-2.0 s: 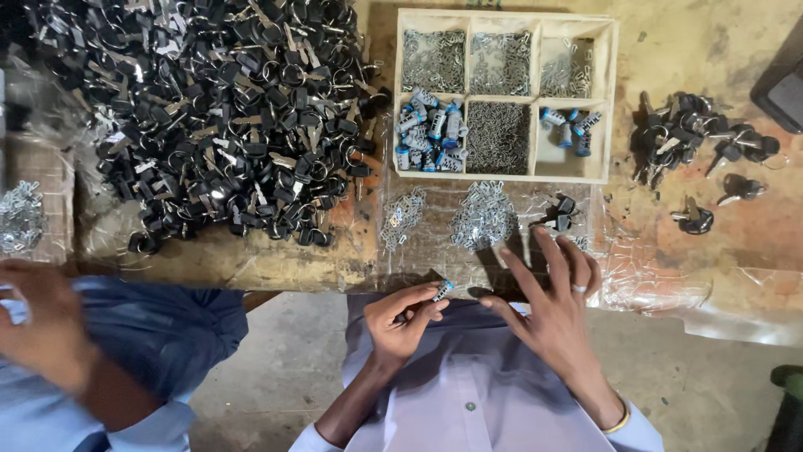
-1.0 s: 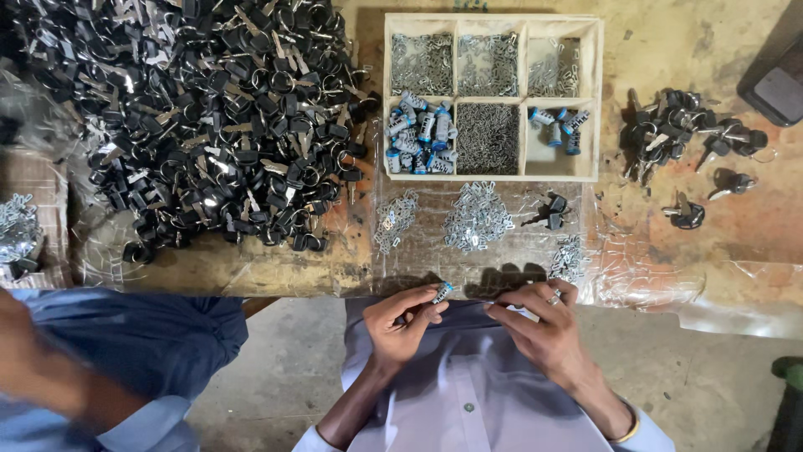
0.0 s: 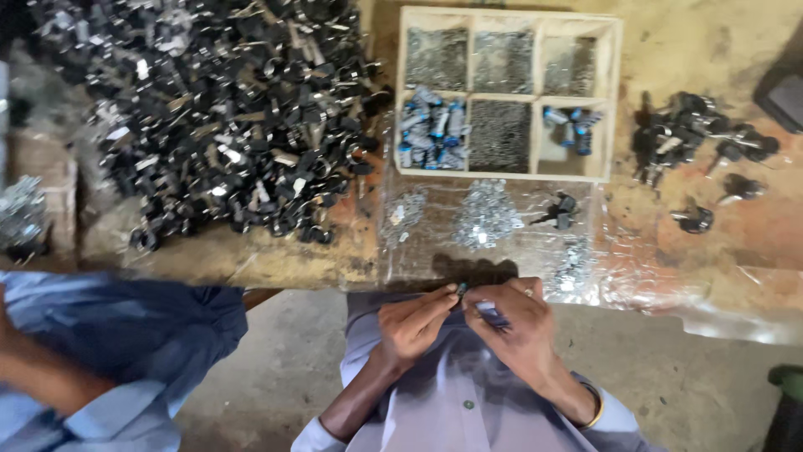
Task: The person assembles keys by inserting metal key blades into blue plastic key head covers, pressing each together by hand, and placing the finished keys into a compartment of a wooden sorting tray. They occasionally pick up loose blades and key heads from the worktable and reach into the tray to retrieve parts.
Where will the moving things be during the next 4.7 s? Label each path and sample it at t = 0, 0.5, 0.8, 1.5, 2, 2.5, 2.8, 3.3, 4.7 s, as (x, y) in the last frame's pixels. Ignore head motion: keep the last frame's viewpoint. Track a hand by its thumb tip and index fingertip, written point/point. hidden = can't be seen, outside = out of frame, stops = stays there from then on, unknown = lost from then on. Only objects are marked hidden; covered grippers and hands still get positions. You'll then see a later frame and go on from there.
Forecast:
lock cylinder with blue cap: (460, 290) (492, 314) (489, 311) (471, 297) (473, 294) (489, 312) (482, 305) (466, 293) (385, 283)
left hand: (449, 303)/(451, 294) (476, 322)/(482, 312) (469, 318)/(473, 309) (459, 306)/(459, 293) (461, 305)/(459, 291) (477, 320)/(478, 310) (466, 312)/(469, 302) (456, 305)/(455, 291) (383, 297)/(373, 286)
right hand: (469, 307)/(474, 293) (504, 331)/(503, 318) (587, 296)/(592, 276) (600, 321)/(602, 312) (493, 309)/(495, 298) (508, 322)/(509, 313) (591, 308)/(609, 290) (588, 329)/(589, 317) (416, 288)/(421, 261)

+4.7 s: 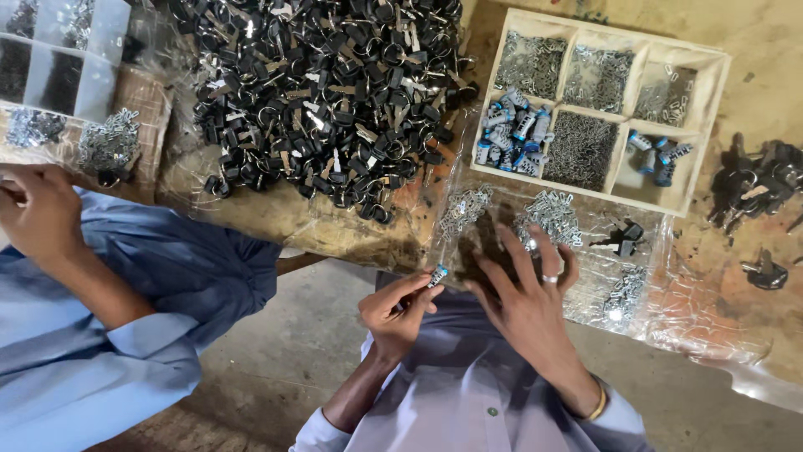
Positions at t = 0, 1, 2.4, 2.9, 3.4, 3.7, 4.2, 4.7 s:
lock cylinder with blue cap: (438, 275) (478, 282) (517, 308) (522, 323) hidden hidden hidden hidden
black-headed keys on a ring: (622, 239) (622, 239) (562, 315) (552, 321) hidden hidden hidden hidden
black-headed keys on a ring: (765, 272) (765, 272) (765, 272) (765, 272) (769, 275) (772, 276) (770, 280) (718, 290)
left hand: (433, 289)/(427, 275) (473, 293)/(470, 280) (507, 306)/(513, 297) (513, 322)/(513, 315) (529, 349)/(522, 320) (528, 333)/(532, 308) (628, 181)/(646, 170) (681, 144)/(756, 124)
right hand: (469, 286)/(480, 261) (504, 307)/(507, 294) (572, 320)/(580, 307) (537, 338)/(543, 326) (766, 249)/outside (776, 276)/(796, 267) (792, 294)/outside (737, 288)/(739, 291)

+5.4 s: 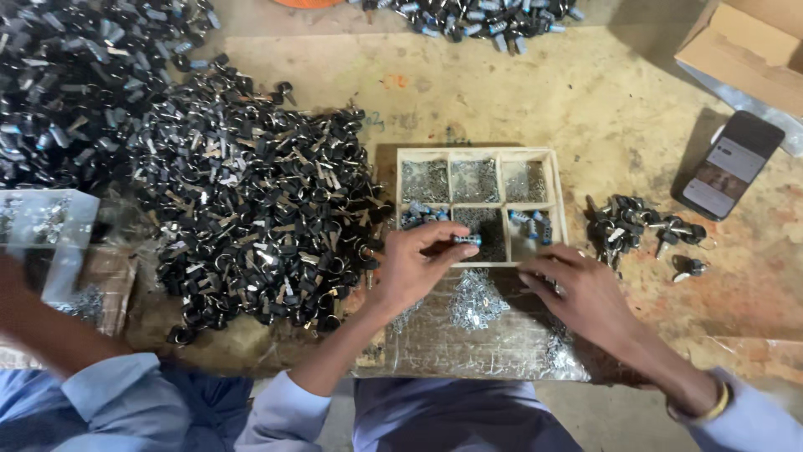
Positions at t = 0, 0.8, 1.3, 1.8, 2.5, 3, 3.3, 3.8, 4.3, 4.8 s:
lock cylinder with blue cap: (467, 239) (466, 214) (465, 213) (462, 220) (461, 220) (460, 220) (461, 220) (461, 221) (466, 214) (463, 210)
left hand: (470, 250)/(469, 233) (464, 223)/(461, 205) (462, 226)/(458, 208) (462, 229)/(456, 215) (460, 228)/(455, 213) (458, 228)/(455, 213) (459, 227)/(456, 213) (460, 229)/(456, 214) (460, 225)/(457, 209) (455, 218)/(454, 203)
right hand: (529, 280)/(527, 266) (481, 218)/(483, 210) (485, 211)/(479, 206) (475, 220)/(468, 209) (474, 217)/(466, 209) (472, 220)/(465, 208) (474, 220)/(469, 208) (481, 218)/(468, 209) (484, 216)/(482, 203) (481, 209)/(477, 199)

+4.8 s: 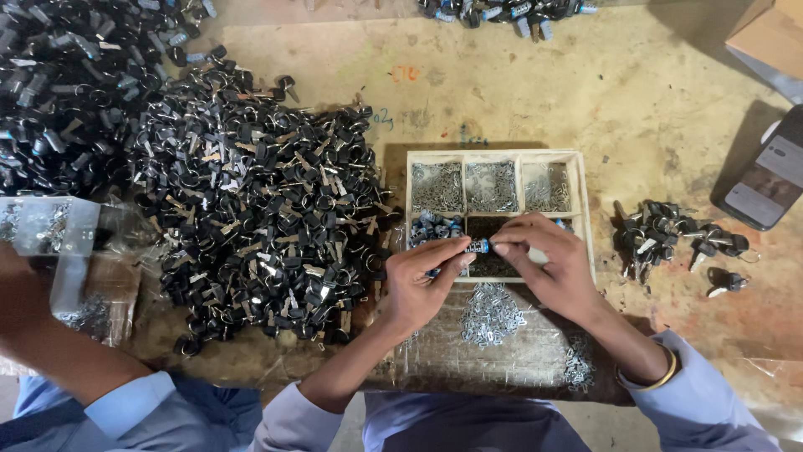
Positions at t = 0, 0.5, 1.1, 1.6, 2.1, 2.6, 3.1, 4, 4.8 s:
left hand: (468, 256)/(469, 240) (476, 264)/(477, 246) (476, 263)/(475, 247) (475, 265)/(475, 254) stops
right hand: (499, 249)/(495, 238) (501, 255)/(493, 242) (496, 256)/(490, 243) (500, 254)/(497, 244) (508, 241)/(513, 235) (497, 256)/(484, 247) (496, 263)/(479, 247) (500, 252)/(496, 244) (515, 260)/(484, 243)

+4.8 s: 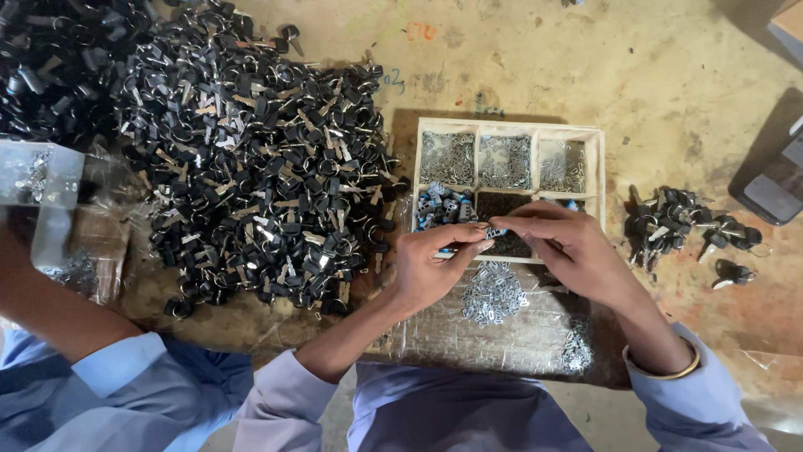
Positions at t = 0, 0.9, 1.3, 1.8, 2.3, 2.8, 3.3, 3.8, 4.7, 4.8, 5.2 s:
lock cylinder with blue cap: (494, 231) (488, 319) (467, 384) (471, 381) (474, 375) (476, 380) (476, 382) (468, 378) (470, 378) (465, 379) (457, 375)
left hand: (479, 243)/(480, 232) (476, 328)/(469, 321) (460, 396)/(452, 375) (466, 393)/(463, 374) (465, 390)/(464, 373) (467, 393)/(464, 378) (469, 395)/(466, 379) (464, 393)/(458, 375) (462, 390)/(461, 380) (455, 390)/(452, 378) (452, 389)/(448, 372)
right hand: (527, 240)/(497, 220) (560, 345)/(563, 319) (513, 397)/(533, 353) (522, 403)/(526, 397) (488, 390)/(494, 367) (490, 388)/(500, 371) (573, 364)/(590, 350) (555, 421)/(539, 400) (483, 396)/(482, 383) (487, 384)/(482, 371) (494, 390)/(497, 350)

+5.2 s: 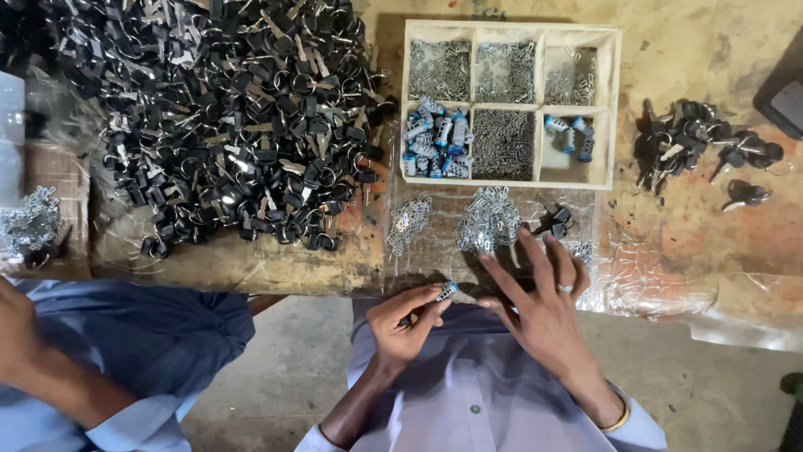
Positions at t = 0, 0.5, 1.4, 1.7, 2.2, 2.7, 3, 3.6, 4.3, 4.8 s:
lock cylinder with blue cap: (447, 290) (446, 290) (445, 288) (400, 287) (403, 285) (426, 288) (430, 290) (431, 294) (423, 290) (417, 288)
left hand: (442, 304)/(438, 288) (444, 304)/(437, 287) (435, 301)/(433, 287) (398, 302)/(389, 288) (402, 300)/(392, 285) (421, 304)/(414, 288) (427, 304)/(420, 288) (419, 307)/(417, 294) (420, 304)/(412, 290) (408, 303)/(406, 294)
right hand: (485, 302)/(488, 261) (508, 328)/(498, 314) (455, 303)/(455, 290) (425, 266)/(420, 232) (440, 308)/(439, 276) (481, 319)/(462, 307) (462, 298)/(456, 288) (439, 312)/(443, 288) (444, 299)/(436, 289) (429, 306)/(425, 296)

